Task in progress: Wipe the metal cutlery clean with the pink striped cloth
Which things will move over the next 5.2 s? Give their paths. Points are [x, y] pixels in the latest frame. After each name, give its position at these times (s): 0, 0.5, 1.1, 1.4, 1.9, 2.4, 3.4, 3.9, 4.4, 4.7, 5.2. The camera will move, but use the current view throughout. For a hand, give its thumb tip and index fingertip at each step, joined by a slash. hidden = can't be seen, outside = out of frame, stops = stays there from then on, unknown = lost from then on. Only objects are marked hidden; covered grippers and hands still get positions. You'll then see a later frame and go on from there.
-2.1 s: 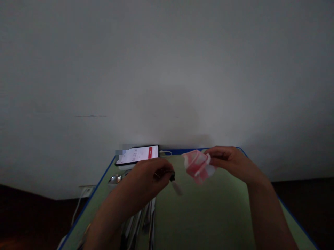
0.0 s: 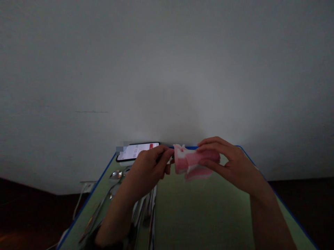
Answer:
pink and white striped cloth: [196, 162] [190, 164] [193, 179] [194, 192] [181, 183] [197, 196] [182, 149] [182, 150] [188, 159] [185, 153] [208, 164]
metal fork with white handle: [173, 158] [175, 161] [178, 170] hidden hidden hidden [154, 153] [157, 154] [158, 153] [157, 154] [176, 170]
left hand: [174, 152]/[173, 163] [175, 156]/[182, 151] [176, 165]/[183, 169] [177, 169]/[183, 176] [164, 167]/[171, 169] [172, 173]/[185, 176] [153, 144]/[157, 139] [157, 145]/[161, 142] [158, 146]/[163, 143] [155, 146]/[160, 144] [178, 164]/[181, 164]
right hand: [203, 163]/[197, 152] [194, 168]/[187, 163] [193, 178]/[189, 176] [194, 178]/[195, 175] [203, 185]/[205, 180] [198, 179]/[198, 176] [207, 143]/[200, 141] [199, 148]/[197, 140] [204, 141]/[194, 148] [204, 150]/[202, 149] [216, 147]/[218, 151]

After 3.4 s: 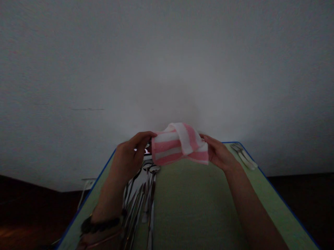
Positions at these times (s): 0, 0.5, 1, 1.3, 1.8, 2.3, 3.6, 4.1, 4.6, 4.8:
pink and white striped cloth: [180, 144] [179, 146] [186, 154] [183, 149] [206, 160] [210, 167] [176, 154] [178, 152] [183, 155] [179, 157]
metal fork with white handle: [150, 149] [154, 150] [155, 149] [154, 150] [174, 166] [176, 179] [189, 174] stops
left hand: [149, 140]/[154, 136] [154, 141]/[158, 138] [155, 143]/[160, 140] [153, 142]/[158, 140] [176, 161]/[179, 160] [172, 181]/[175, 176] [165, 148]/[164, 140] [162, 146]/[159, 141] [158, 148]/[157, 150] [157, 146]/[156, 148]
right hand: [205, 139]/[197, 137] [196, 144]/[195, 136] [202, 137]/[192, 144] [201, 146]/[200, 145] [214, 143]/[216, 147] [213, 145]/[209, 145] [196, 145]/[189, 142] [203, 153]/[199, 147] [210, 144]/[209, 145] [209, 149]/[202, 143]

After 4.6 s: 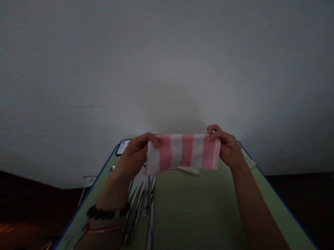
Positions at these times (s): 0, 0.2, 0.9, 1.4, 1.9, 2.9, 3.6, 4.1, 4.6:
pink and white striped cloth: [183, 152] [179, 153] [193, 162] [207, 153] [200, 157] [186, 169] [188, 175] [183, 169] [186, 168]
metal fork with white handle: [180, 168] [180, 168] [180, 168] [180, 167] [181, 163] [178, 153] [172, 154] [168, 154] [176, 154]
left hand: [158, 145]/[157, 146] [157, 143]/[157, 144] [172, 148]/[173, 138] [175, 168]/[176, 164] [179, 159]/[174, 168] [177, 150]/[176, 157] [178, 152]/[174, 164] [166, 144]/[163, 158] [170, 148]/[168, 158]
right hand: [209, 142]/[208, 142] [209, 146]/[201, 141] [198, 155]/[200, 153] [209, 145]/[205, 141] [202, 149]/[198, 145] [181, 161]/[185, 164] [178, 162]/[183, 168] [175, 162]/[181, 165] [178, 158]/[183, 162]

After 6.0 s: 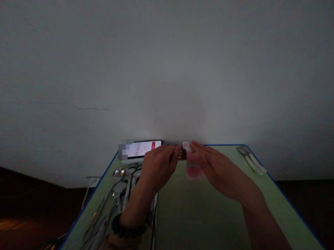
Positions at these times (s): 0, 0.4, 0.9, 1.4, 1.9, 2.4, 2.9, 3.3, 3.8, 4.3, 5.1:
pink and white striped cloth: [194, 163] [207, 180] [212, 192] [220, 208] [201, 194] [203, 186] [201, 167] [205, 181] [204, 188] [207, 196] [215, 199]
metal fork with white handle: [184, 155] [191, 160] [190, 166] [190, 172] [181, 174] [180, 161] [183, 155] [184, 160] [184, 164] [183, 165] [182, 165]
left hand: [179, 150]/[175, 157] [188, 157]/[183, 166] [195, 165]/[188, 185] [181, 166]/[175, 182] [184, 171]/[177, 186] [171, 156]/[170, 167] [173, 154]/[171, 166] [178, 158]/[175, 171] [183, 159]/[179, 173] [191, 166]/[180, 183] [174, 159]/[169, 172]
right hand: [196, 157]/[187, 147] [195, 165]/[192, 161] [195, 172]/[201, 177] [200, 189]/[204, 189] [185, 178]/[190, 182] [191, 178]/[191, 176] [201, 155]/[197, 159] [193, 176]/[190, 166] [190, 183]/[195, 177] [194, 182]/[204, 188] [199, 186]/[204, 189]

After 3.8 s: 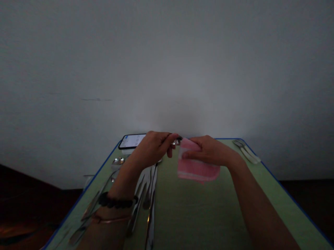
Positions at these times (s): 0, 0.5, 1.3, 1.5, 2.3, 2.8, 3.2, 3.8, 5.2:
pink and white striped cloth: [197, 162] [198, 165] [205, 168] [200, 164] [195, 160] [193, 160] [200, 134] [199, 131] [188, 131]
metal fork with white handle: [179, 142] [178, 142] [177, 142] [180, 142] [183, 135] [181, 134] [158, 127] [176, 126] hidden
left hand: [178, 136]/[174, 150] [184, 138]/[175, 155] [169, 135]/[165, 149] [174, 137]/[169, 150] [184, 134]/[187, 133] [181, 132]/[180, 141] [160, 117]/[163, 124] [179, 133]/[183, 129] [191, 151]/[191, 157]
right hand: [184, 155]/[189, 155] [187, 151]/[196, 161] [191, 155]/[196, 163] [189, 154]/[195, 162] [188, 149]/[192, 158] [187, 149]/[190, 158] [209, 122]/[198, 131] [201, 125]/[197, 123] [197, 122]/[186, 126]

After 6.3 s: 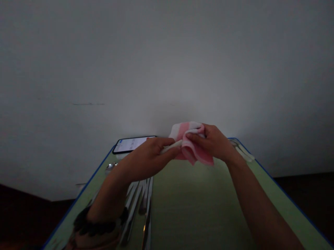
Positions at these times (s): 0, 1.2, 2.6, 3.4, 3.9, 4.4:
pink and white striped cloth: [192, 142] [191, 130] [196, 150] [199, 159] [190, 154] [202, 160]
metal fork with white handle: [178, 144] [183, 137] [183, 150] [184, 158] [177, 155] [194, 167]
left hand: [182, 149]/[180, 161] [189, 143]/[186, 155] [187, 153]/[184, 165] [189, 159]/[181, 174] [182, 159]/[176, 172] [193, 175]/[196, 183]
right hand: [189, 137]/[190, 141] [196, 122]/[193, 130] [194, 144]/[196, 150] [195, 156]/[193, 158] [187, 150]/[189, 151] [209, 154]/[204, 156]

